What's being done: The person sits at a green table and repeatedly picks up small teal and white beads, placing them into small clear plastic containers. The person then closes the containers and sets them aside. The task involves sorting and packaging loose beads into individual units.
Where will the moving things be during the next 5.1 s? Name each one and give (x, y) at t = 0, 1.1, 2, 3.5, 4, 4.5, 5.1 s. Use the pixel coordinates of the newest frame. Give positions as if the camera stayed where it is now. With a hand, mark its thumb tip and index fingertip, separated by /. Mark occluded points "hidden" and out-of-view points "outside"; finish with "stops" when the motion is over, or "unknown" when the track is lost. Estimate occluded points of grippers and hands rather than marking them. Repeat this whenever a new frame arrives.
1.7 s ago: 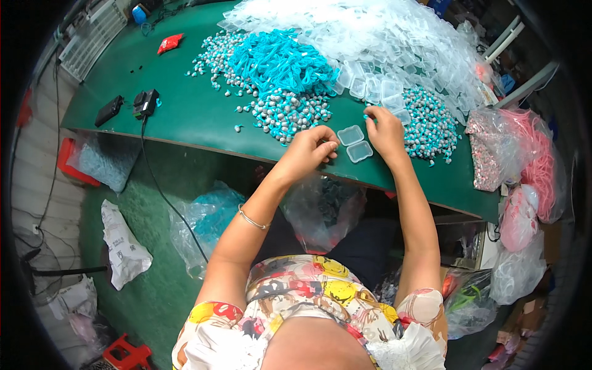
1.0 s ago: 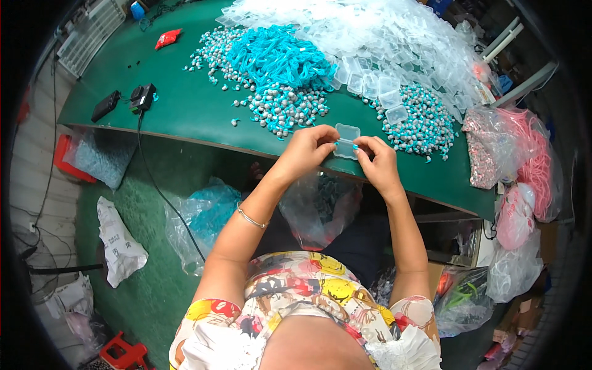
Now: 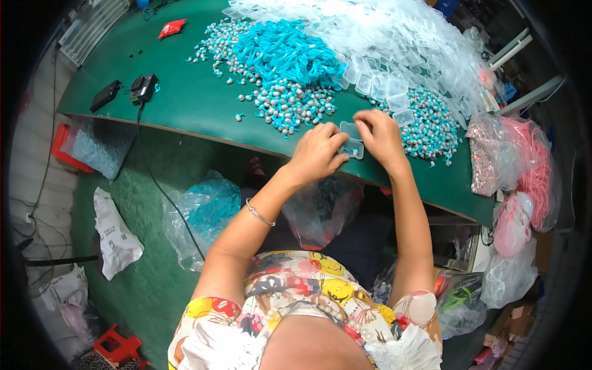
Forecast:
clear plastic hinged case: (352, 142) (352, 141) (350, 141) (355, 148) (352, 153) (364, 201) hidden
clear plastic hinged case: (402, 116) (402, 116) (402, 116) (402, 116) (402, 116) (401, 110) (357, 137)
coiled teal cord: hidden (353, 108) (347, 147) (353, 148) hidden hidden hidden
left hand: (344, 157)/(346, 137) (346, 159)/(347, 139) (345, 160)/(344, 138) (347, 158)/(348, 136) (349, 156)/(343, 148) (359, 208)/(355, 196) (352, 126)/(357, 112)
right hand: (358, 122)/(356, 118) (361, 114)/(362, 108) (357, 150)/(358, 144) (370, 163)/(367, 151) (354, 158)/(355, 148) (396, 120)/(410, 98) (361, 140)/(360, 121)

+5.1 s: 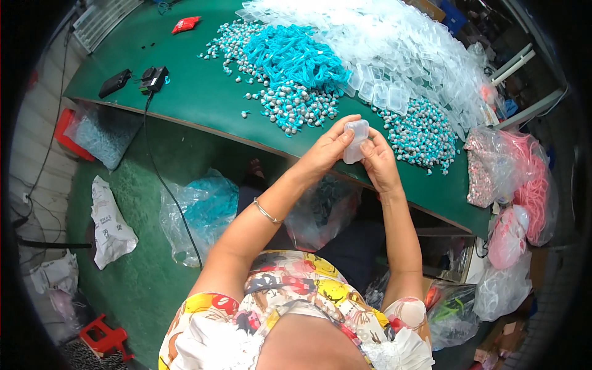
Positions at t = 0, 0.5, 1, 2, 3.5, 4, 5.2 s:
clear plastic hinged case: (354, 142) (354, 154) (343, 148) (340, 154) (340, 154) (337, 150) (337, 149)
clear plastic hinged case: (357, 141) (361, 149) (381, 144) hidden (358, 140) stops
teal and white bead: hidden hidden hidden (347, 124) (333, 138) hidden (336, 158)
left hand: (352, 130)/(358, 117) (358, 138)/(369, 131) (344, 126)/(346, 120) (342, 137)/(345, 131) (333, 143)/(335, 133) (333, 162)/(329, 155) (334, 169)/(335, 142)
right hand: (361, 144)/(361, 127) (356, 158)/(366, 140) (378, 152)/(383, 145) (350, 129)/(350, 121) (374, 110)/(377, 108) (348, 165)/(350, 160) (335, 91)/(340, 88)

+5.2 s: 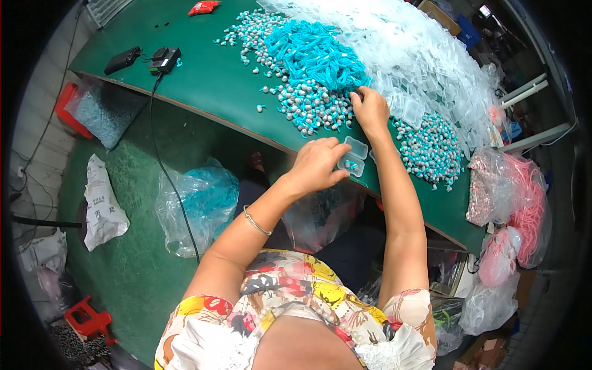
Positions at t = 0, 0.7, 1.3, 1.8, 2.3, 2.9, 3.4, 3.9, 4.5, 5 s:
coiled teal cord: (356, 92) (360, 155) (350, 160) (351, 161) hidden hidden hidden hidden hidden hidden
left hand: (344, 174)/(349, 148) (344, 175)/(345, 150) (344, 174)/(346, 150) (347, 175)/(350, 136) (349, 170)/(345, 158) (348, 207)/(345, 199) (344, 126)/(345, 125) (345, 130)/(348, 128) (370, 154)/(373, 147) (369, 158)/(370, 151)
right hand: (351, 95)/(356, 92) (370, 161)/(373, 156) (366, 160)/(365, 150) (363, 152)/(366, 144) (355, 171)/(357, 158) (376, 162)/(379, 151) (386, 148)/(388, 141) (398, 126)/(400, 123) (378, 153)/(380, 147) (374, 157)/(375, 150)

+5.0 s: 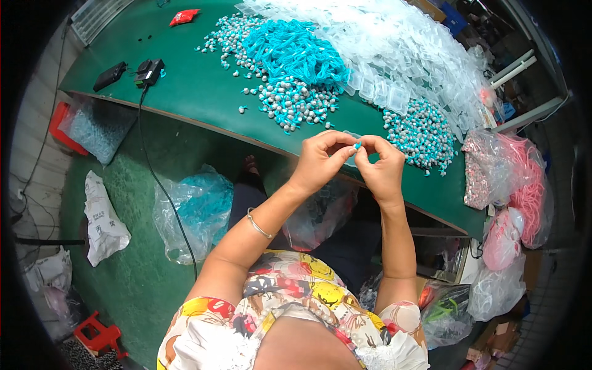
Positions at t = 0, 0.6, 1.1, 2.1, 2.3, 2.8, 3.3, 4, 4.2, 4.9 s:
coiled teal cord: hidden hidden hidden hidden hidden hidden (340, 79) (348, 147) (342, 147) (343, 151)
teal and white bead: (357, 146) (357, 145) (359, 151) (350, 155) (348, 155) (344, 157) stops
left hand: (354, 149)/(355, 142) (349, 148)/(354, 142) (350, 150)/(354, 151) (335, 151)/(336, 145) (335, 152)/(336, 148) (334, 164)/(341, 140) stops
right hand: (359, 147)/(359, 140) (359, 152)/(358, 142) (357, 156)/(360, 148) (350, 160)/(351, 153) (346, 160)/(349, 153) (356, 144)/(356, 140) (337, 83)/(340, 74) (357, 154)/(358, 146) (352, 155)/(353, 146) (355, 140)/(356, 132)

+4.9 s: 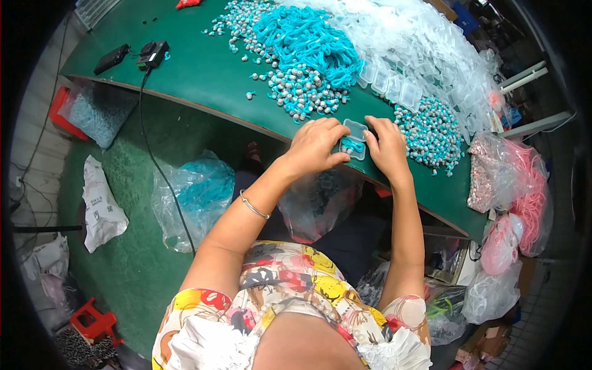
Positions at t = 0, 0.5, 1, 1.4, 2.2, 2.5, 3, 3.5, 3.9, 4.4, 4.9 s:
clear plastic hinged case: (353, 140) (355, 145) (349, 149) (352, 155) hidden hidden hidden hidden hidden hidden hidden
clear plastic hinged case: hidden hidden hidden hidden (364, 121) (357, 140) stops
teal and white bead: hidden hidden hidden hidden hidden hidden hidden (385, 131) (360, 153) stops
left hand: (346, 158)/(348, 133) (346, 160)/(341, 138) (346, 158)/(346, 136) (348, 153)/(340, 148) (318, 113)/(320, 113) (319, 113)/(320, 113) (319, 117)/(319, 118) (338, 137)/(340, 130) (347, 143)/(350, 138) (348, 152)/(354, 130) (348, 158)/(352, 135)
right hand: (365, 134)/(366, 125) (369, 141)/(372, 134) (354, 162)/(361, 151) (351, 157)/(352, 149) (371, 134)/(372, 130) (373, 149)/(370, 145) (394, 116)/(399, 113) (386, 136)/(390, 133) (365, 154)/(363, 150) (376, 140)/(372, 136) (353, 96)/(354, 91)

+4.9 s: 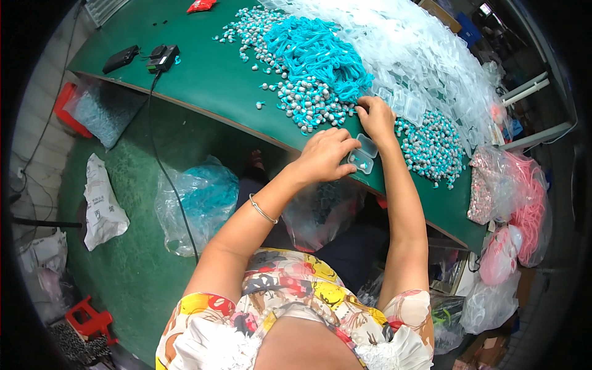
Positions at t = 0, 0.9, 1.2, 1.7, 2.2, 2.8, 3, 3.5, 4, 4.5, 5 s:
clear plastic hinged case: hidden hidden hidden hidden hidden hidden hidden hidden hidden (390, 109) (365, 157)
coiled teal cord: hidden (355, 95) (363, 98) (388, 153) (363, 156) (362, 156) (361, 156) (360, 158) hidden hidden hidden
left hand: (352, 169)/(357, 146) (355, 169)/(358, 146) (356, 168)/(358, 147) (358, 168)/(358, 146) (353, 167)/(357, 145) (353, 169)/(356, 144) (353, 168)/(357, 142) (354, 168)/(358, 144) (353, 159)/(346, 154) (355, 203)/(353, 191) (359, 120)/(362, 117)
right hand: (358, 108)/(359, 103) (354, 101)/(352, 90) (362, 103)/(361, 94) (385, 158)/(390, 145) (370, 162)/(374, 154) (375, 153)/(374, 145) (373, 146)/(376, 137) (367, 169)/(370, 156) (358, 163)/(359, 158) (385, 109)/(387, 104) (382, 166)/(381, 160)

